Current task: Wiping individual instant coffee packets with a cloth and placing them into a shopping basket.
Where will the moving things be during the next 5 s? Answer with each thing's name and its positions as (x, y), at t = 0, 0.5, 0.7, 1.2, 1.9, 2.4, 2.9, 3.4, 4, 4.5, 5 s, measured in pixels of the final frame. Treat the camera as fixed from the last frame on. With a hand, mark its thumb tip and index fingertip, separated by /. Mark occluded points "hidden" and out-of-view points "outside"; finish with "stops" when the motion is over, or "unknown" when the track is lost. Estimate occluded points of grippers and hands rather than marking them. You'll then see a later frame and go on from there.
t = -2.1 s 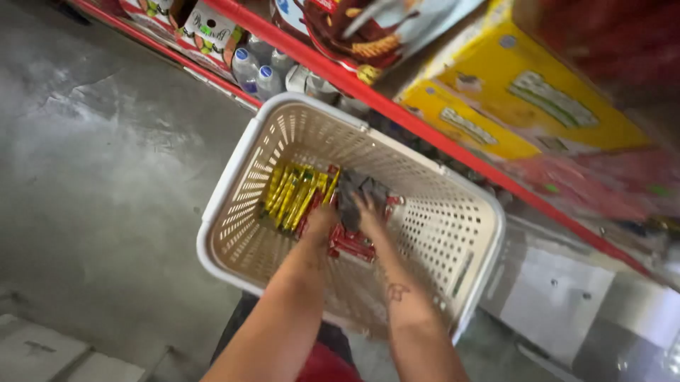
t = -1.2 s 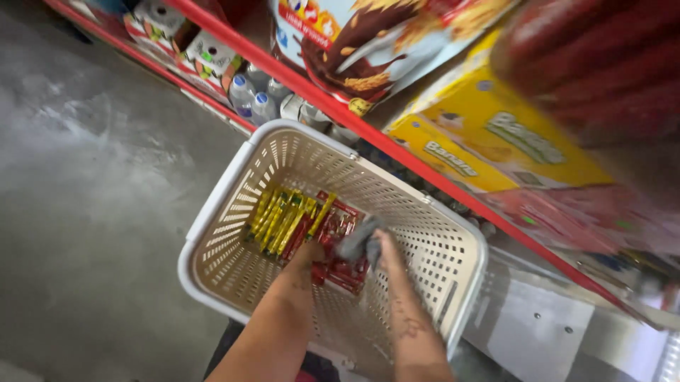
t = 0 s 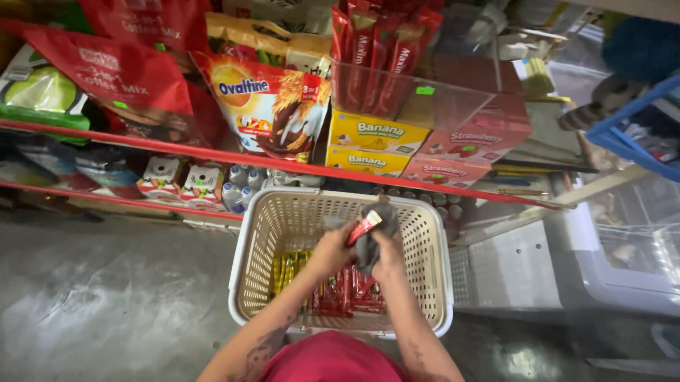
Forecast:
gray cloth: (374, 233) (383, 228) (408, 209) (435, 204) (478, 122) (392, 225) (397, 228) (424, 222) (396, 233) (395, 229) (403, 236)
red coffee stick packet: (363, 227) (366, 210) (375, 223) (372, 220) (476, 76) hidden hidden hidden hidden hidden hidden
red coffee stick packet: hidden (386, 201) (383, 235) (391, 219) (386, 210) (383, 205) (376, 234) (391, 214) (400, 213) (405, 208) (409, 219)
left hand: (361, 249)/(361, 225) (368, 227)/(365, 207) (383, 241)/(382, 235) (383, 237)/(379, 220) (455, 95)/(487, 61) (376, 227)/(384, 198) (380, 255)/(370, 230) (375, 233)/(375, 228) (382, 244)/(377, 240) (384, 235)/(382, 237) (381, 238)/(379, 227)
right hand: (366, 226)/(378, 213) (366, 215)/(378, 205) (415, 192)/(431, 188) (435, 179)/(452, 183) (485, 92)/(501, 74) (388, 209)/(409, 195) (389, 193)/(414, 197) (440, 199)/(441, 192) (390, 194)/(404, 203) (387, 200)/(391, 207) (383, 210)/(391, 204)

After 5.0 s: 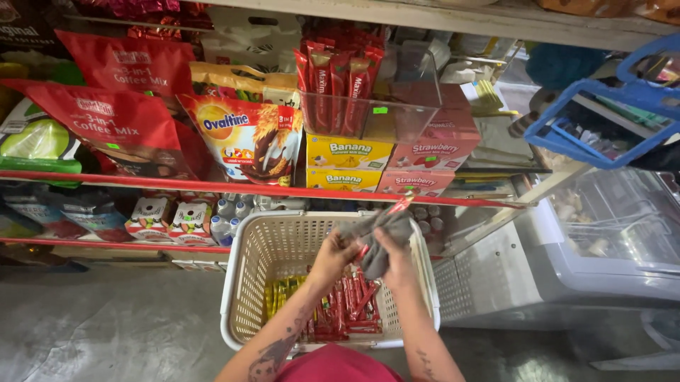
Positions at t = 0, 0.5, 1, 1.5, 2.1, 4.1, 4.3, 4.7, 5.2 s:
gray cloth: (380, 238) (375, 236) (392, 228) (415, 236) (435, 71) (371, 319) (375, 311) (375, 274) (405, 251)
red coffee stick packet: (385, 223) (380, 213) (367, 255) (390, 222) (404, 64) hidden hidden hidden hidden
left hand: (361, 243)/(359, 233) (351, 232)/(351, 234) (371, 260)/(366, 252) (383, 230)/(384, 219) (405, 74)/(402, 68) (348, 288)/(346, 290) (354, 300)/(349, 305) (372, 249)/(357, 249) (362, 243)/(367, 240)
right hand: (359, 215)/(368, 212) (382, 235)/(379, 229) (381, 199)/(403, 206) (404, 230)/(413, 210) (424, 68)/(449, 21) (360, 296)/(360, 296) (355, 300)/(356, 295) (351, 252)/(370, 247) (398, 210)/(392, 215)

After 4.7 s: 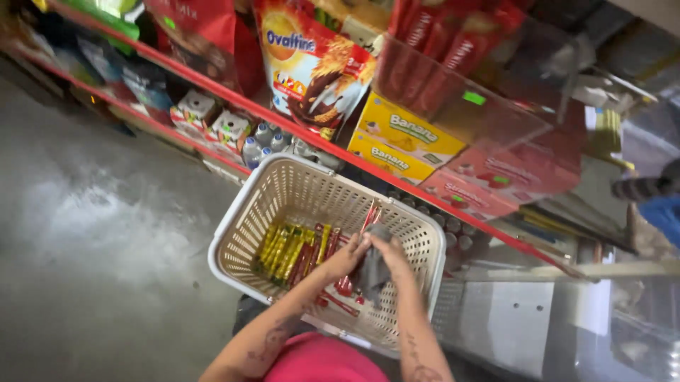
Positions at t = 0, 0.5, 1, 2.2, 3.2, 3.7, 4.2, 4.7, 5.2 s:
gray cloth: (373, 263) (412, 261) (413, 250) (362, 245) (420, 264) (509, 195) (372, 252) (374, 260) (378, 254)
red coffee stick packet: (368, 223) (370, 222) (377, 222) (363, 203) (376, 227) (513, 99) (509, 80) (506, 62) (506, 62)
red coffee stick packet: (374, 225) (378, 231) (389, 238) (388, 208) (369, 234) (478, 128) (406, 217) (384, 231) (387, 228)
left hand: (381, 240)/(366, 232) (372, 232)/(379, 230) (380, 253)/(367, 247) (359, 237)/(361, 230) (353, 235)/(361, 223) (489, 148)/(532, 120) (372, 221)/(375, 216) (357, 256)/(359, 247) (360, 240)/(358, 256)
right hand: (359, 233)/(381, 235) (424, 217)/(416, 218) (417, 213)/(433, 214) (355, 209)/(374, 218) (416, 244)/(428, 236) (524, 163)/(529, 152) (415, 247)/(409, 231) (375, 226)/(389, 222) (389, 223)/(397, 209)

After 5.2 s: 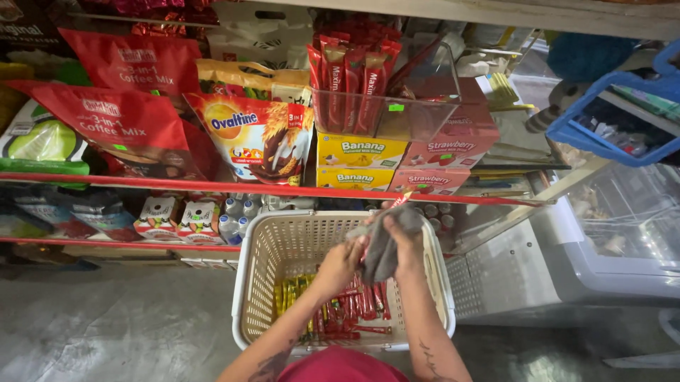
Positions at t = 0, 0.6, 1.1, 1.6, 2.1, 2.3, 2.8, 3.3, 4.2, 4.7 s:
gray cloth: (387, 242) (378, 246) (383, 242) (425, 242) (455, 122) (475, 127) (381, 303) (371, 310) (341, 239) (355, 230)
red coffee stick packet: (385, 218) (384, 207) (386, 209) (401, 206) (446, 76) (442, 93) hidden hidden hidden hidden
left hand: (368, 237)/(371, 252) (365, 240)/(362, 251) (364, 243)/(369, 230) (382, 212)/(384, 200) (443, 86)/(447, 66) (422, 97)/(432, 73) (341, 288)/(337, 289) (337, 290)/(333, 279) (329, 270)/(328, 260) (354, 262)/(357, 260)
right hand: (384, 213)/(386, 200) (377, 217)/(386, 195) (373, 212)/(389, 211) (417, 224)/(431, 206) (447, 92)/(470, 75) (455, 118)/(491, 98) (369, 291)/(370, 279) (357, 307)/(352, 296) (346, 217)/(360, 202) (369, 193)/(376, 184)

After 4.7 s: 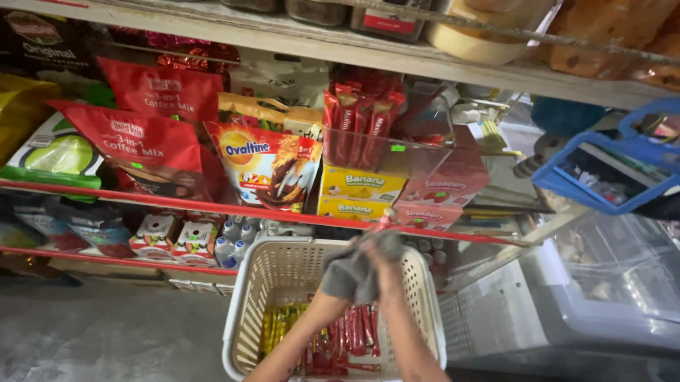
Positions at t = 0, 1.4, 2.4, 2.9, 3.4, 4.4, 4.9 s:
gray cloth: (359, 267) (386, 295) (371, 290) (448, 256) (453, 153) (377, 356) (377, 362)
red coffee stick packet: (380, 225) (389, 240) (379, 232) (443, 217) (438, 120) hidden hidden
left hand: (356, 298)/(358, 297) (396, 255)/(387, 250) (382, 245)/(381, 235) (425, 230)/(445, 210) (432, 139)/(432, 127) (360, 334)/(361, 340) (359, 333)/(362, 336)
right hand: (373, 234)/(378, 226) (372, 256)/(388, 254) (373, 268)/(374, 250) (445, 238)/(443, 202) (460, 139)/(470, 102) (374, 331)/(375, 326) (366, 343)/(367, 337)

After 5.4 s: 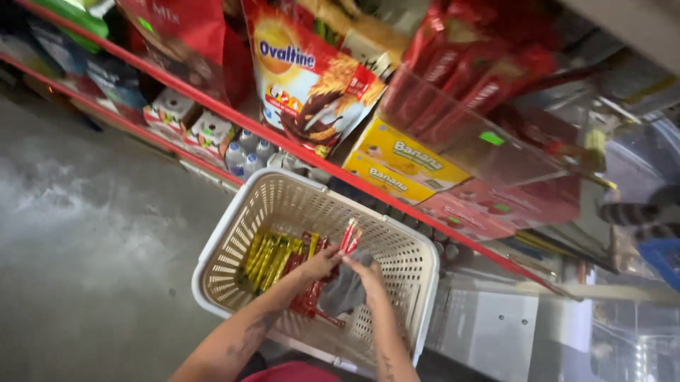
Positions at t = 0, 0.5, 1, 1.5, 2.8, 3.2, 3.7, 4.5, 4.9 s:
gray cloth: (346, 286) (360, 273) (394, 274) (412, 275) (611, 314) (417, 293) (394, 279) outside hidden
red coffee stick packet: (346, 240) (367, 229) (374, 235) (376, 239) (543, 97) (543, 97) (543, 97) hidden hidden
red coffee stick packet: (353, 242) (380, 230) (391, 236) (388, 250) (541, 194) (385, 260) (393, 241) (612, 169) (554, 85)
left hand: (345, 255)/(344, 255) (360, 260)/(363, 245) (369, 265)/(374, 254) (372, 274)/(377, 260) (526, 183)/(510, 125) (371, 282)/(369, 267) (369, 278)/(359, 276) (524, 166)/(563, 121) (504, 126)/(506, 110)
right hand: (336, 250)/(358, 253) (354, 242)/(372, 235) (395, 235)/(412, 232) (409, 234)/(428, 227) (626, 205)/(618, 195) (401, 242)/(408, 236) (421, 234)/(416, 234) (611, 194)/(635, 192) (550, 105)/(560, 104)

